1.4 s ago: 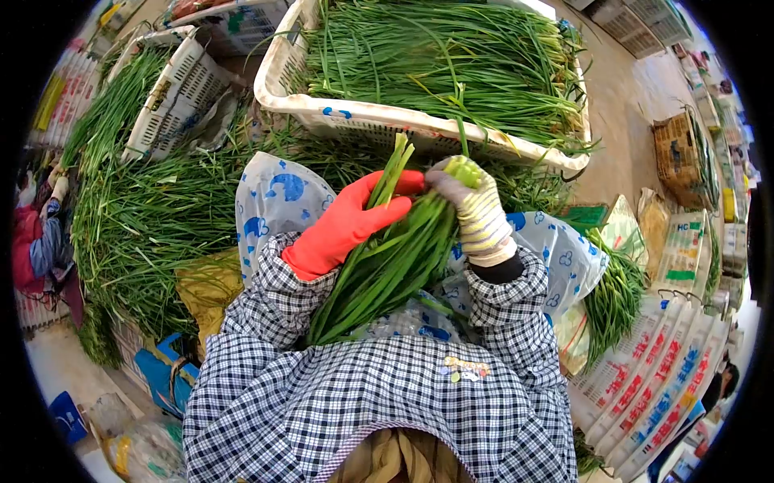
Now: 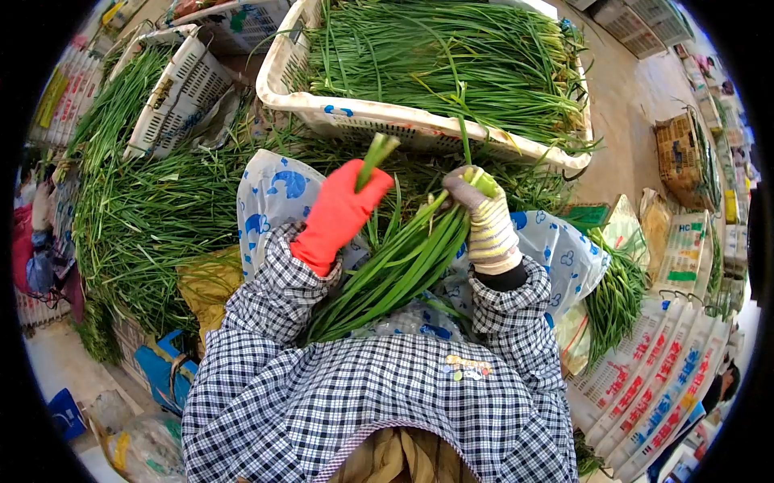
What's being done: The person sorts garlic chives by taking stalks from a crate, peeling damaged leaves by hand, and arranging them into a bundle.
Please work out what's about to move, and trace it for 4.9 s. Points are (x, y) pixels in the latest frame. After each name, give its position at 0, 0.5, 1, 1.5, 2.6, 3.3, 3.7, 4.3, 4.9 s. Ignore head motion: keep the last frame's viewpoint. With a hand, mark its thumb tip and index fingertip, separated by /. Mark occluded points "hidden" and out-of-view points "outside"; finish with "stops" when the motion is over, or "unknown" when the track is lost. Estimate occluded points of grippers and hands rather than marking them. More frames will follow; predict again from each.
bunch of garlic chives: (402, 258) (404, 255) (408, 252) (408, 255) (455, 251) (596, 114) (451, 182) (718, 249) (644, 304)
few garlic chive stalks: (369, 169) (397, 186) (400, 183) (399, 186) hidden hidden hidden hidden hidden
left hand: (386, 184)/(383, 184) (419, 198)/(424, 200) (420, 205)/(416, 208) (407, 208)/(410, 168) (404, 192)/(414, 192) (417, 173)/(501, 202) (433, 204)/(469, 220) (457, 262)/(475, 212) (347, 184)/(369, 165)
right hand: (450, 184)/(445, 183) (447, 181)/(442, 177) (452, 182)/(446, 176) (431, 173)/(426, 167) (567, 159)/(544, 160) (479, 217)/(478, 194) (386, 311)/(380, 298) (682, 274)/(681, 261) (664, 295)/(665, 288)

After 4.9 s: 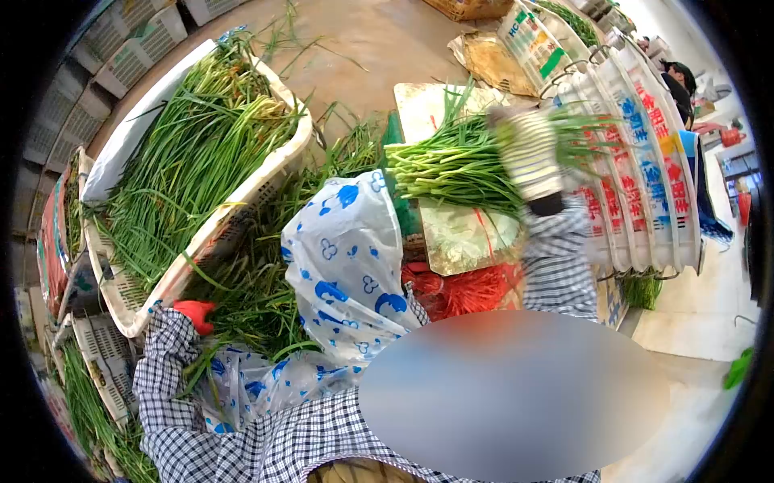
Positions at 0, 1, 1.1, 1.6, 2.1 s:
bunch of garlic chives: (490, 155) (479, 148) (477, 147) (480, 144) (478, 135)
left hand: (210, 330)/(212, 302) (444, 127)/(427, 121) (459, 154)/(425, 145) (454, 183)/(443, 125) (445, 185)/(445, 131)
right hand: (502, 121)/(493, 114) (466, 186)/(447, 143) (465, 177)/(452, 134) (458, 185)/(447, 160) (464, 169)/(458, 138)

